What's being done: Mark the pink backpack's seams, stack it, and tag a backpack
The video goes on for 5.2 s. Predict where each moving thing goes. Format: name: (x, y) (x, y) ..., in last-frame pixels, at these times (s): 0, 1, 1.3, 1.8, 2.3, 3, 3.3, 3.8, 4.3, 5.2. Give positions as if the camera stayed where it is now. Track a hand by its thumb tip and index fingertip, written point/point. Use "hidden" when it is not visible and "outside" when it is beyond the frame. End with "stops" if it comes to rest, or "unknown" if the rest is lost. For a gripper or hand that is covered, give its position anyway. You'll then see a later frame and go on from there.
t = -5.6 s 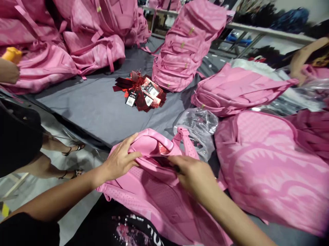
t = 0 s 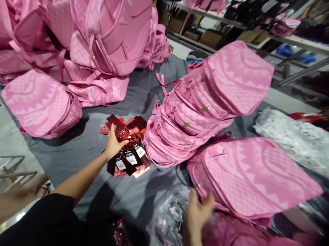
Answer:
pink shark-print backpack: (252, 176) (252, 176) (252, 176) outside (313, 132) (249, 50) (245, 61) (215, 92) (171, 117) (171, 117)
bundle of red hang tags: (126, 145) (94, 131) (94, 131) (94, 131) (94, 131) (94, 131) (94, 131) (88, 132) (93, 136) (101, 132)
left hand: (127, 138)/(112, 122) (221, 98)/(224, 58) (209, 139)/(211, 119) (200, 141)/(203, 123) (201, 143)/(205, 123) (159, 107)/(162, 104) (148, 111)/(152, 107) (85, 127)/(91, 126) (85, 132)/(84, 124) (88, 123)/(91, 123)
right hand: (194, 185)/(207, 186) (126, 190)/(125, 184) (165, 199)/(167, 188) outside unknown

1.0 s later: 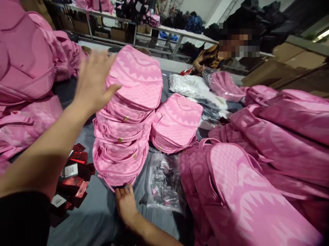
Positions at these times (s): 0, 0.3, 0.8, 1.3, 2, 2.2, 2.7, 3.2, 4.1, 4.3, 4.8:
pink shark-print backpack: (177, 123) (177, 123) (200, 101) (176, 88) (119, 56) (118, 64) (122, 87) (94, 121) stops
bundle of red hang tags: (69, 181) (69, 181) (69, 181) (69, 181) (69, 181) (69, 181) (40, 180) (52, 179) (60, 169) (52, 173) (55, 172)
single red and black hang tag: hidden hidden hidden hidden hidden hidden hidden hidden hidden (55, 199) (57, 210)
left hand: (120, 92)/(107, 65) (143, 117)/(138, 104) (139, 122)/(135, 108) (140, 123)/(136, 108) (94, 114)/(95, 110) (88, 122)/(90, 117) (26, 180)/(35, 173) (33, 185)/(25, 177) (31, 172)/(37, 169) (30, 177)/(23, 167) (61, 213)/(64, 211)
right hand: (118, 199)/(114, 195) (146, 177)/(143, 168) (210, 95)/(212, 96) unknown

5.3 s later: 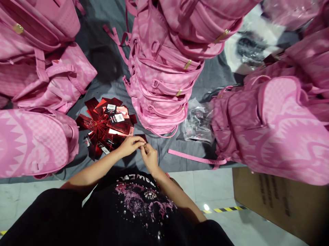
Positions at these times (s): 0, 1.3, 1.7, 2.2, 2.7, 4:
single red and black hang tag: (140, 139) (129, 140) (135, 138) (138, 143) (141, 138) (141, 140)
left hand: (144, 141)/(144, 143) (141, 138)/(141, 139) (142, 133)/(143, 134) (139, 134)/(139, 131) (148, 131)/(148, 131) (146, 133)/(146, 135)
right hand: (140, 147)/(140, 150) (149, 133)/(148, 131) (150, 127)/(149, 133) (151, 131)/(150, 131) (150, 131)/(149, 133) (149, 133)/(149, 135)

